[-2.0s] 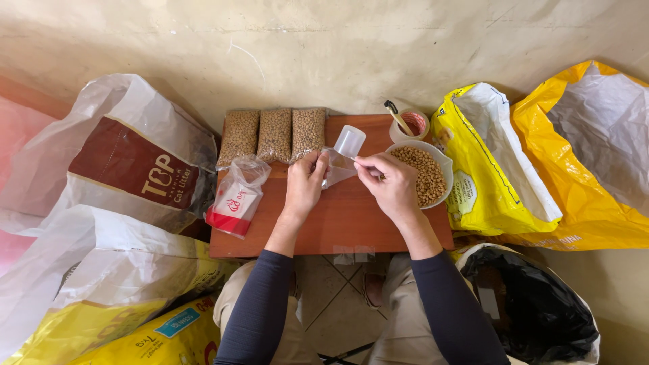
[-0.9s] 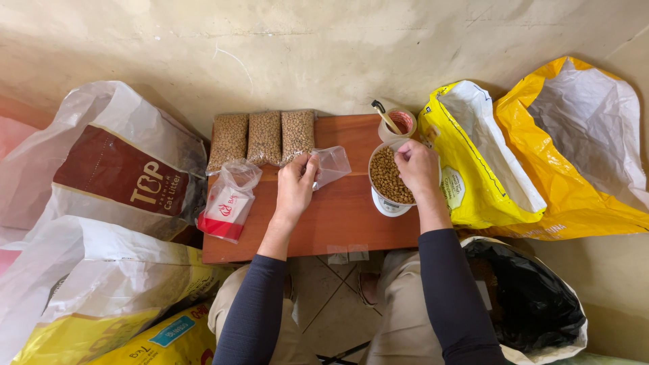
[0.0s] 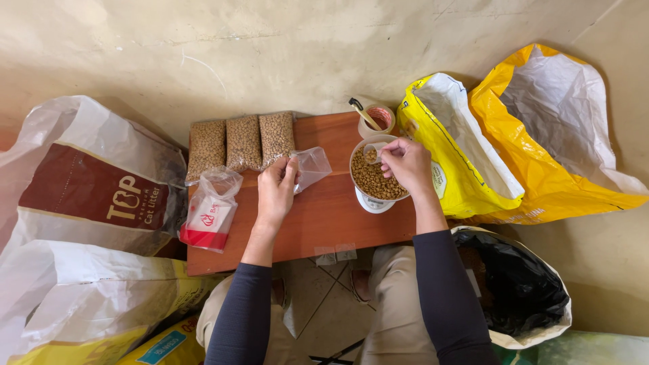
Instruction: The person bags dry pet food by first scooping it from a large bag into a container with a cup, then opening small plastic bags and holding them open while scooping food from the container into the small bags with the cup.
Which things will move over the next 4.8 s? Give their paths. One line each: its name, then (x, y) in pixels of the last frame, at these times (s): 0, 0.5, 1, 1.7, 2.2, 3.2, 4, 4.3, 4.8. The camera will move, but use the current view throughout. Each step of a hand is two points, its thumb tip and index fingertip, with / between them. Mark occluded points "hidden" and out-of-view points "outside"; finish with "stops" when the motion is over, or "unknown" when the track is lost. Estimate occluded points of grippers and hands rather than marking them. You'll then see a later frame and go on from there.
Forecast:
small translucent plastic scoop cup: (373, 153) (334, 137) (337, 129) (362, 145) (377, 154) (360, 148) (320, 139) (366, 122) (365, 154)
right hand: (382, 155)/(382, 152) (343, 155)/(341, 151) (347, 150)/(344, 146) (384, 152)/(384, 151) (384, 166)/(383, 162) (371, 150)/(371, 147) (333, 160)/(328, 156) (376, 139)/(375, 137) (389, 163)/(382, 157)

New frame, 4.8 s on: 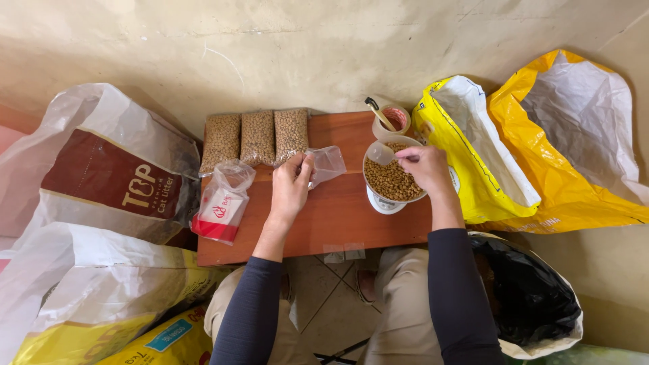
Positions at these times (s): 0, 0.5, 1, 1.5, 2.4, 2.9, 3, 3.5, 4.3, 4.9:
small translucent plastic scoop cup: (380, 153) (406, 148) (412, 153) (410, 154) (337, 140) (383, 129) (398, 132) (395, 147) (376, 148) (330, 139)
small clear plastic bag: (324, 165) (325, 165) (326, 166) (326, 165) (322, 167) (291, 164) (284, 164) (324, 168) (317, 162) (317, 165)
left hand: (311, 158)/(315, 175) (311, 158)/(315, 176) (311, 159)/(315, 176) (311, 159)/(315, 176) (311, 159)/(314, 176) (268, 146)/(278, 159) (257, 145)/(266, 160) (316, 167)/(321, 182) (305, 157)/(310, 175) (305, 157)/(311, 175)
right hand: (404, 164)/(397, 156) (424, 165)/(419, 156) (421, 169)/(420, 162) (412, 166)/(410, 162) (346, 162)/(343, 156) (389, 142)/(387, 137) (402, 142)/(402, 138) (399, 160)/(396, 157) (388, 152)/(386, 148) (342, 163)/(338, 157)

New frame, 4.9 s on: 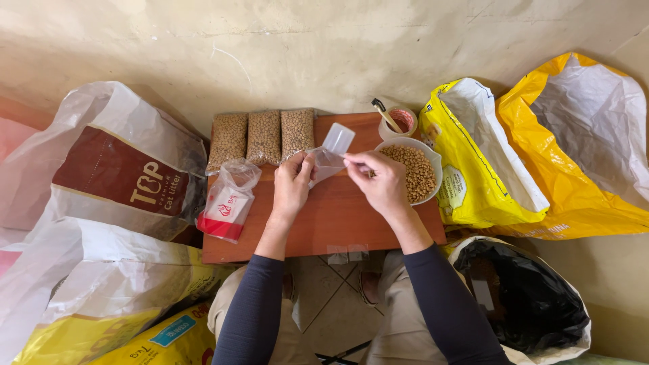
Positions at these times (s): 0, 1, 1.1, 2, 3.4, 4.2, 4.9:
small translucent plastic scoop cup: (338, 139) (389, 161) (392, 162) (368, 140) (426, 164) (381, 150) (338, 145)
right hand: (349, 164)/(345, 158) (397, 175)/(396, 171) (401, 177)/(398, 173) (377, 153)/(374, 148) (430, 175)/(429, 175) (393, 154)/(390, 152) (350, 167)/(346, 162)

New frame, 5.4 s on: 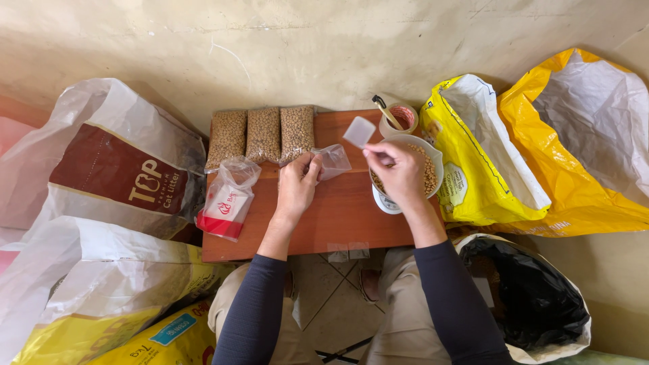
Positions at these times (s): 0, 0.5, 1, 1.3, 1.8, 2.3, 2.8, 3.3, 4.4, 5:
small translucent plastic scoop cup: (359, 132) (405, 146) (428, 157) (424, 168) (406, 171) (372, 144) (342, 139) (373, 131) hidden (393, 153)
right hand: (368, 154)/(365, 148) (415, 161)/(413, 157) (442, 171)/(441, 168) (427, 179)/(427, 175) (412, 168)/(410, 167) (387, 147)/(385, 144) (351, 162)/(348, 156) (378, 147)/(376, 142) (405, 151)/(409, 150) (399, 160)/(399, 158)

